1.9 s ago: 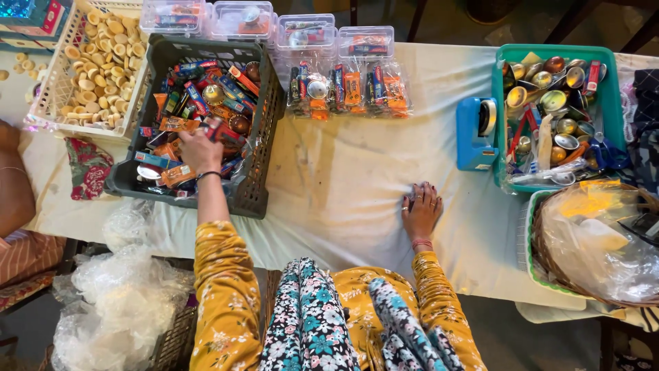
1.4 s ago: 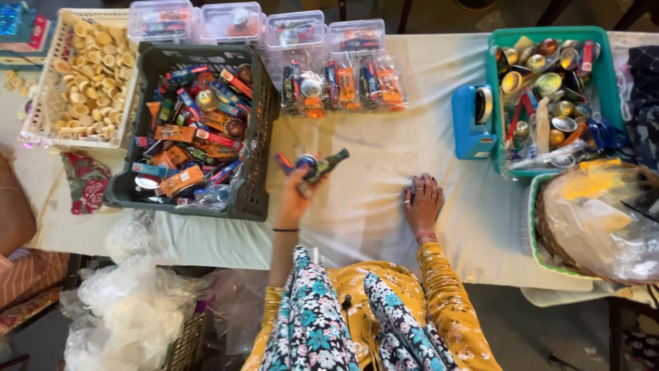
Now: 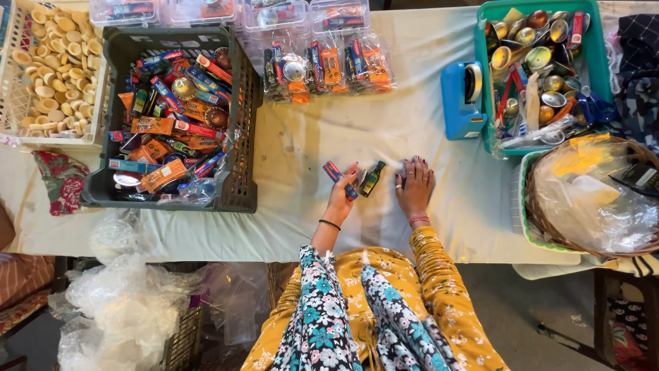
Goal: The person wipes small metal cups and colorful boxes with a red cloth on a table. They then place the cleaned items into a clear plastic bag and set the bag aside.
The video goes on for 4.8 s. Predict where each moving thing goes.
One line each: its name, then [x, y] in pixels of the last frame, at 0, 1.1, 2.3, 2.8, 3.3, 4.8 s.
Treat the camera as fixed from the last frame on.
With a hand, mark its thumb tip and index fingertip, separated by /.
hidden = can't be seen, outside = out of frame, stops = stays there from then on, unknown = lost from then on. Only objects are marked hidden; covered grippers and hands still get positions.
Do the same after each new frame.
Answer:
small red and blue box: [339, 178] [349, 169] [346, 164] stops
left hand: [352, 175]/[357, 165] [343, 182]/[340, 168] [355, 183]/[350, 173] [367, 187]/[369, 176] [357, 183]/[356, 170] [344, 177]/[347, 167]
right hand: [398, 176]/[406, 160] [399, 175]/[407, 160] [398, 175]/[406, 159] [398, 176]/[405, 159] [404, 179]/[404, 158] [395, 171]/[392, 165]

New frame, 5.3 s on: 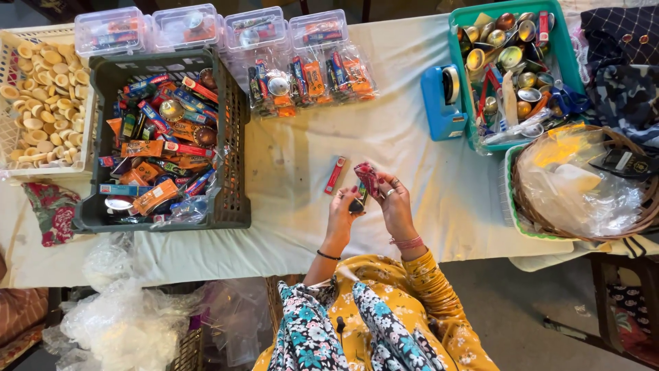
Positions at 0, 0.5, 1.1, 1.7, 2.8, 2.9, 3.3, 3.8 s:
small dark metal cup: [355, 205] [352, 211] [364, 214] [382, 209] [362, 200] [355, 201] [357, 188] [356, 197]
red patterned cloth: [368, 178] [355, 189] [378, 196] [386, 195] [363, 191] [364, 192] [368, 187] [359, 188]
left hand: [348, 190]/[352, 190] [356, 199]/[356, 199] [362, 203]/[364, 203] [379, 218]/[380, 214] [373, 206]/[366, 196] [367, 203]/[365, 196] [364, 194]/[357, 185] [368, 200]/[360, 184]
right hand: [384, 182]/[382, 174] [368, 200]/[366, 187] [399, 198]/[395, 194] [395, 201]/[391, 191] [372, 191]/[372, 185] [372, 191]/[370, 184] [375, 183]/[373, 180] [369, 189]/[369, 186]

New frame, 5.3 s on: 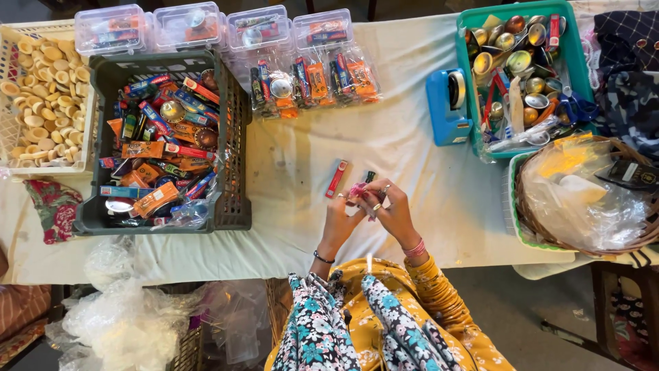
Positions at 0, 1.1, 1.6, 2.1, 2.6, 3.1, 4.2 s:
left hand: [368, 206]/[362, 193] [364, 205]/[356, 192] [362, 209]/[359, 196] [360, 200]/[349, 190] [363, 203]/[355, 191] [363, 203]/[355, 197] [366, 205]/[357, 196]

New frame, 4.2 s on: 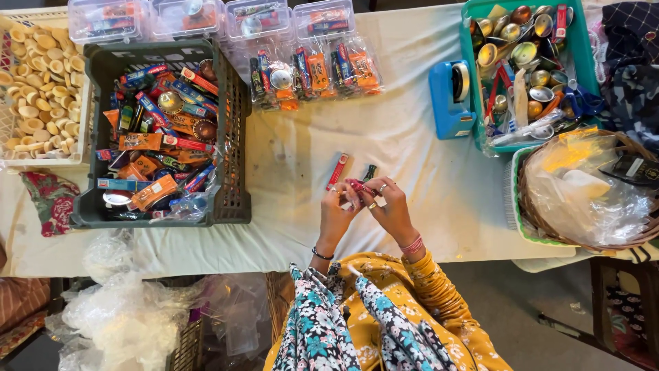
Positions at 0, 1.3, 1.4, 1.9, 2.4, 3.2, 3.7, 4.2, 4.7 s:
red patterned cloth: [356, 188] [369, 186] [363, 183] [357, 178] [347, 185] [344, 171] [350, 173] [346, 177] [352, 172]
left hand: [364, 200]/[355, 191] [362, 197]/[351, 184] [361, 196]/[351, 187] [355, 192]/[345, 175] [344, 190]/[339, 165] [340, 193]/[345, 177] [353, 190]/[354, 180] [337, 186]/[343, 173] [351, 194]/[351, 184]
right hand: [364, 192]/[366, 186] [372, 187]/[371, 182] [368, 187]/[368, 182] [366, 187]/[364, 178] [356, 197]/[351, 185] [347, 201]/[339, 182] [358, 194]/[359, 168] [357, 203]/[352, 184] [353, 206]/[357, 177]

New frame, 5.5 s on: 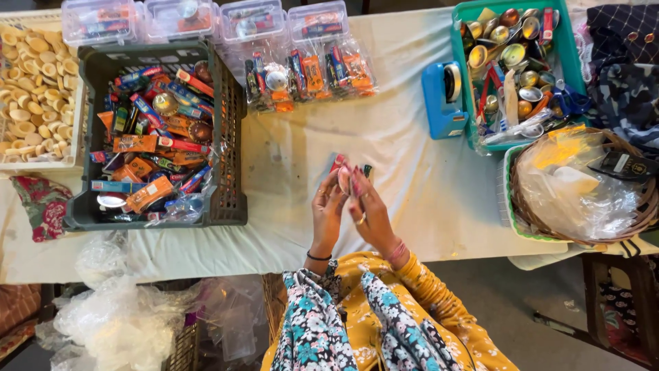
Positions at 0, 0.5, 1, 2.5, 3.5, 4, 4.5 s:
small dark metal cup: [343, 180] hidden hidden hidden hidden [339, 201] hidden
red patterned cloth: [350, 179] [340, 180] [342, 175] [352, 179] [344, 192] [350, 188] [345, 191]
left hand: [338, 187]/[339, 170] [328, 182]/[331, 166] [339, 194]/[346, 181] [342, 191]/[354, 181] [352, 200]/[352, 185] [354, 196]/[349, 186] [350, 200]/[346, 183]
right hand: [349, 204]/[352, 175] [337, 219]/[341, 188] [339, 212]/[341, 184] [349, 198]/[349, 181] [361, 188]/[361, 182] stops

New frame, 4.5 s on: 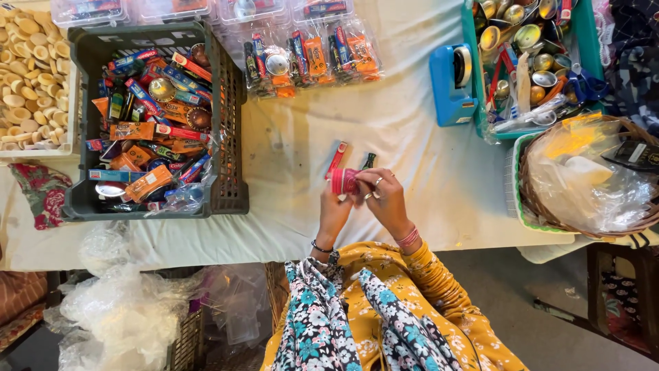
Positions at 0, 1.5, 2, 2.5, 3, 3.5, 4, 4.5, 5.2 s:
red patterned cloth: [345, 181] [353, 170] [348, 176] [345, 180] [350, 170] [350, 172] [352, 176] [343, 169] [343, 178]
left hand: [351, 191]/[346, 173] [367, 196]/[355, 171] [358, 193]/[352, 176] [362, 196]/[355, 173] [364, 197]/[355, 177] [363, 199]/[354, 182] [368, 204]/[361, 180] [362, 199]/[353, 179] [356, 195]/[348, 177]

